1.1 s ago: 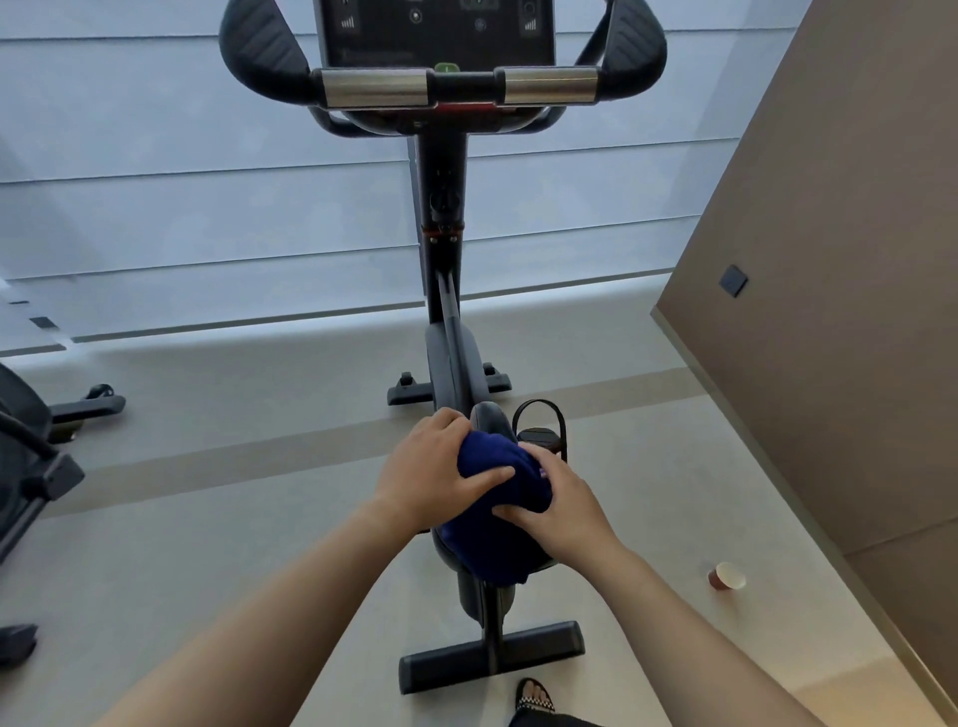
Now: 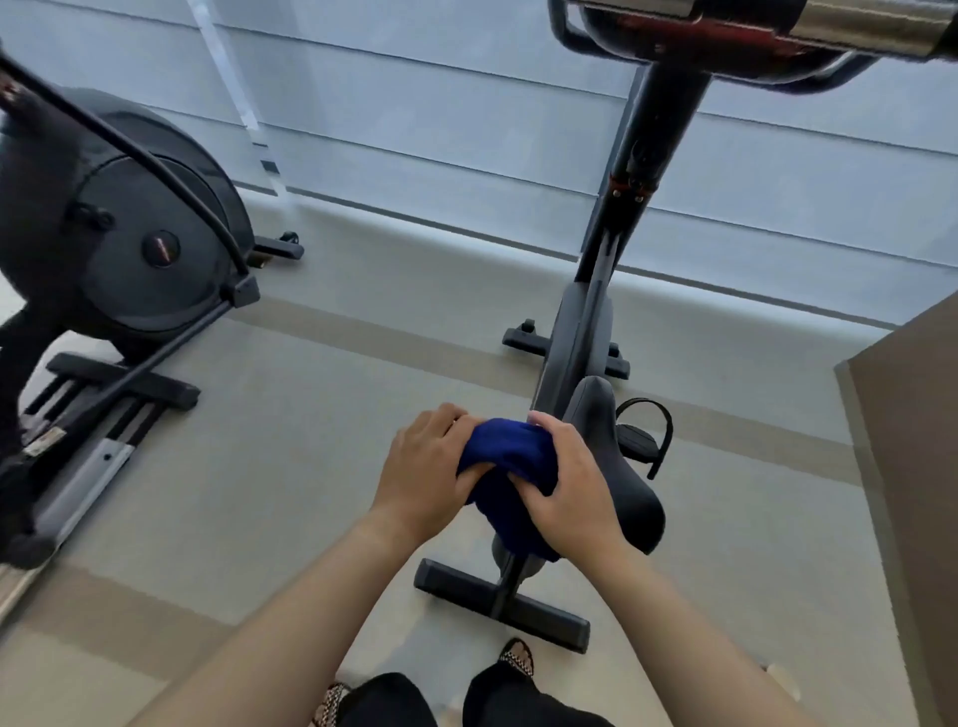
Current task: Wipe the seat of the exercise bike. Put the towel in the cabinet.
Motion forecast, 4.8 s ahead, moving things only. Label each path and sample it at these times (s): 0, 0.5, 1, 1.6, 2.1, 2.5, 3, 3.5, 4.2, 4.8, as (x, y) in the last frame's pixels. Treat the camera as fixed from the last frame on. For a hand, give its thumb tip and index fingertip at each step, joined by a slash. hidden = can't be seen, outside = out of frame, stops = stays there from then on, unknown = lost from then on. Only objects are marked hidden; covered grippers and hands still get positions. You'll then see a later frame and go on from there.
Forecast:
blue towel: (510, 474) (250, 502) outside outside outside hidden hidden hidden hidden hidden
left hand: (490, 453)/(482, 428) (211, 496)/(219, 455) outside outside outside unknown
right hand: (512, 472)/(526, 417) (246, 502)/(247, 459) outside outside outside unknown

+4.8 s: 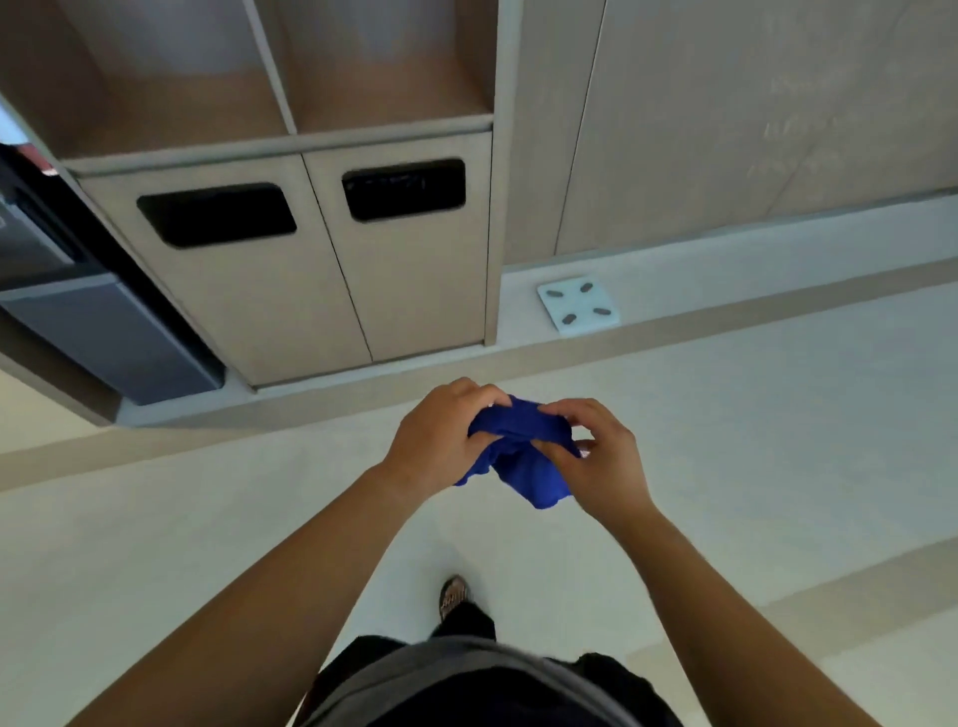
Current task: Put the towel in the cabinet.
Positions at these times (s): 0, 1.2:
blue towel: (519, 445) (425, 30)
left hand: (494, 424)/(510, 411) (408, 21)/(416, 0)
right hand: (543, 443)/(541, 417) (438, 28)/outside

